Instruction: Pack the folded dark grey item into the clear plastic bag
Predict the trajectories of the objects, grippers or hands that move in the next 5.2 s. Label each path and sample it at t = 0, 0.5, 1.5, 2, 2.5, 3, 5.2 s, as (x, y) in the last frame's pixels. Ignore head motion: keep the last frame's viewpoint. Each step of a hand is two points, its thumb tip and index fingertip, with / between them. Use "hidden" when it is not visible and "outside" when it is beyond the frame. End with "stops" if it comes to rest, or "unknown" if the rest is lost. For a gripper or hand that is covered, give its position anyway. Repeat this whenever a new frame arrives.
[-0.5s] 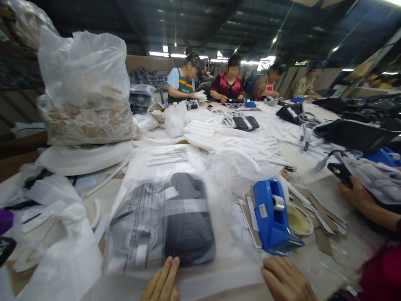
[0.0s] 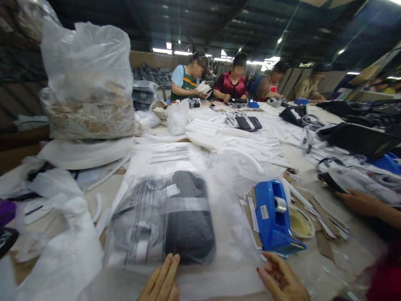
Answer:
clear plastic bag: (167, 230) (168, 228) (165, 223) (167, 220) (167, 218) (157, 213) (178, 213)

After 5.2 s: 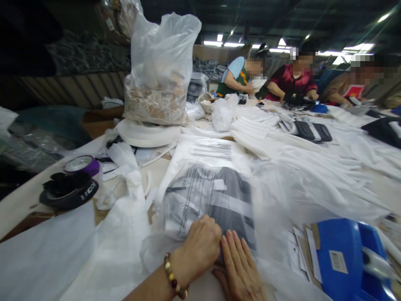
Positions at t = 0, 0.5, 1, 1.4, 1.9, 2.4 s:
left hand: (207, 239)/(213, 246) (141, 256)/(155, 251) (153, 228)/(148, 242) (159, 220)/(154, 236) (158, 223)/(157, 231) (167, 228)/(159, 237)
right hand: (221, 263)/(222, 242) (226, 260)/(223, 241) (234, 262)/(223, 241) (236, 264)/(223, 241) (238, 267)/(224, 241) (238, 269)/(225, 242)

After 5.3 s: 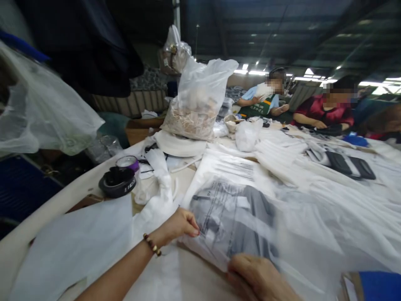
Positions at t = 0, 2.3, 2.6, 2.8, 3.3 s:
clear plastic bag: (231, 226) (231, 226) (219, 213) (227, 213) (226, 211)

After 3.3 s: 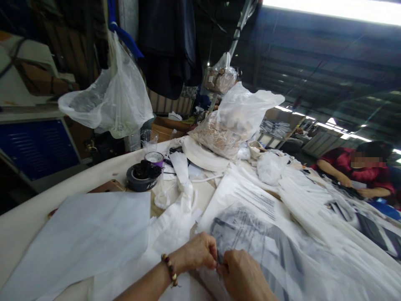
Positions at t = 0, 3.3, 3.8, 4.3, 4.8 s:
clear plastic bag: (254, 249) hidden (236, 265) (254, 276) (244, 258)
folded dark grey item: (269, 253) hidden (248, 252) stops

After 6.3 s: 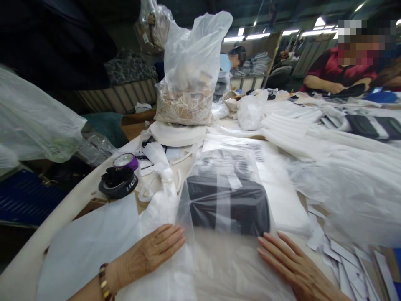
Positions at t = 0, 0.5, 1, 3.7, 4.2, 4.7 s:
clear plastic bag: (226, 216) (226, 204) (236, 228) (235, 216) (232, 219) (233, 200)
left hand: (163, 245)/(185, 242) (180, 236)/(182, 244) (186, 253)/(183, 266) (247, 233)/(255, 215) (248, 236)/(254, 214) (244, 224)/(251, 213)
right hand: (284, 265)/(257, 253) (283, 259)/(275, 261) (297, 280)/(286, 279) unknown

